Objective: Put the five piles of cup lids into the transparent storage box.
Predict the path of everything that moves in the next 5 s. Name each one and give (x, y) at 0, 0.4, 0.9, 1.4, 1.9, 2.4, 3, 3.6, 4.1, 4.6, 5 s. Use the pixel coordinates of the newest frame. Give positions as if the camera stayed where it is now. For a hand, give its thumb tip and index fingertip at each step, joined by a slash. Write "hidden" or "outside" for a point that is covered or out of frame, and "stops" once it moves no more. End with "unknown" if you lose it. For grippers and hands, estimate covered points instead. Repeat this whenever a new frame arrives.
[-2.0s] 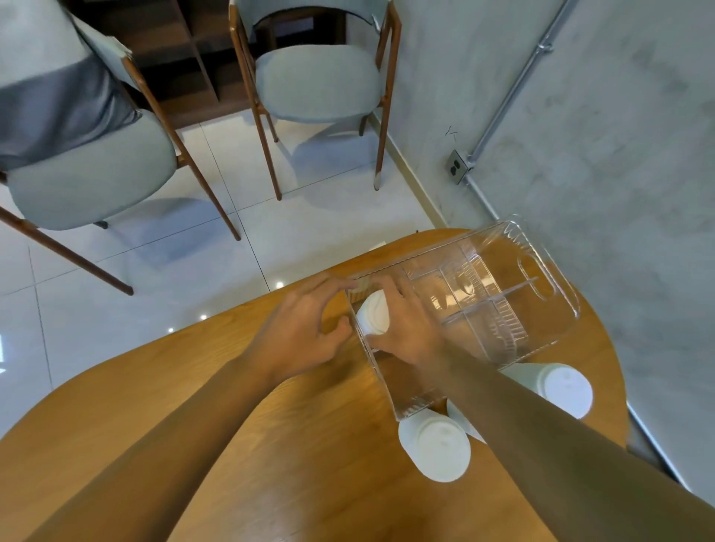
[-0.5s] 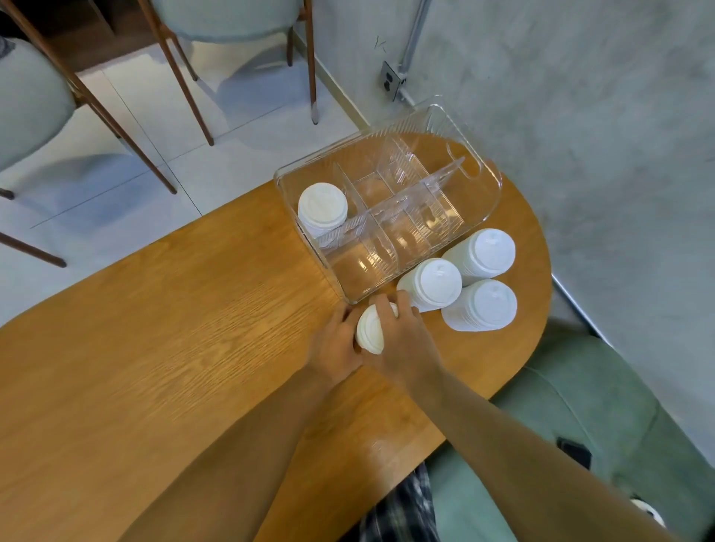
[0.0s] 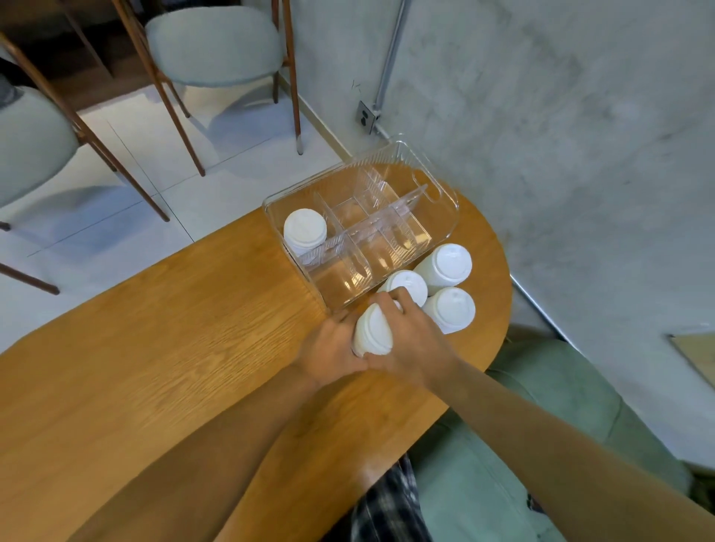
stack of white cup lids: (374, 331) (395, 253) (367, 180) (341, 190) (341, 196) stops
stack of white cup lids: (406, 288) (406, 288) (406, 288) (406, 288) (406, 288) (406, 288) (388, 311) (388, 316) (397, 296) (418, 182) (400, 155)
left hand: (381, 360)/(364, 319) (393, 288)/(377, 241) (370, 210)/(351, 171) (318, 194)/(325, 177) (315, 208)/(321, 188) (360, 264)/(369, 253) (359, 338)/(367, 318) (390, 341)/(379, 302) (404, 327)/(385, 287) (425, 215)/(405, 169) (403, 176)/(393, 146)
right hand: (360, 356)/(370, 297) (385, 284)/(401, 211) (362, 198)/(372, 140) (335, 215)/(344, 164) (336, 218)/(342, 166) (372, 255)/(385, 212) (380, 328)/(395, 282) (374, 330)/(392, 286) (385, 316)/(405, 265) (407, 200)/(430, 138) (393, 170)/(406, 120)

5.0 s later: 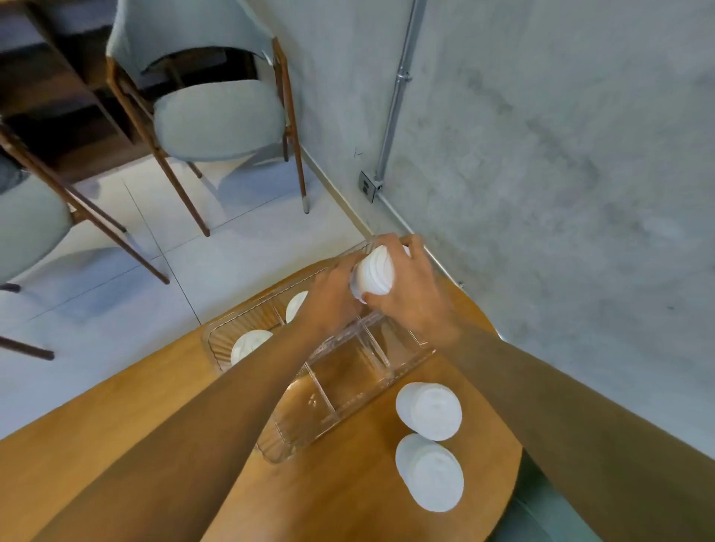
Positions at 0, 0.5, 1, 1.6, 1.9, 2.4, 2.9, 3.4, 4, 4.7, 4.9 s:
stack of white cup lids: (374, 274) (359, 281) (363, 289) (371, 288) stops
stack of white cup lids: (430, 474) (430, 474) (430, 474) (430, 474) (425, 475) (421, 468) (409, 486) (404, 394) (403, 332) (400, 340) (401, 341)
left hand: (376, 299)/(367, 261) (338, 285)/(341, 256) (319, 297)/(333, 275) (368, 453)/(391, 445) (387, 494)/(401, 450) (418, 494)/(415, 445) (403, 526)/(400, 456) (402, 434)/(388, 362) (388, 349)/(386, 292) (370, 388)/(388, 378) (368, 428)/(388, 416)
right hand: (361, 297)/(377, 241) (354, 302)/(362, 247) (357, 308)/(362, 254) (409, 462)/(436, 430) (408, 503)/(440, 447) (400, 491)/(434, 443) (389, 527)/(426, 462) (382, 443)/(420, 374) (393, 357)/(405, 295) (400, 378)/(409, 315) (409, 411)/(431, 362)

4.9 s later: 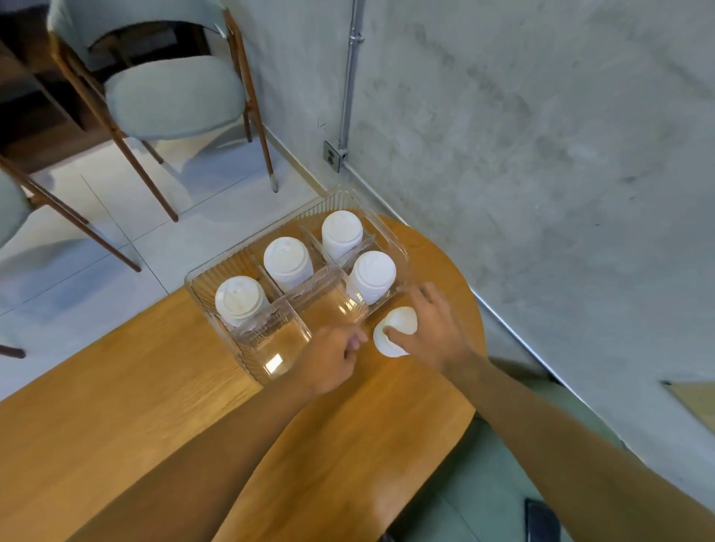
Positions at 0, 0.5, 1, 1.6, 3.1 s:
stack of white cup lids: (395, 331) (395, 329) (401, 336) (351, 313) (311, 303)
left hand: (349, 352)/(366, 340) (388, 367)/(381, 321) (403, 367)/(386, 328) (359, 347)/(337, 293) (266, 334)/(277, 302)
right hand: (383, 329)/(400, 287) (381, 352)/(398, 302) (386, 359)/(402, 308) (335, 340)/(353, 278) (311, 329)/(311, 273)

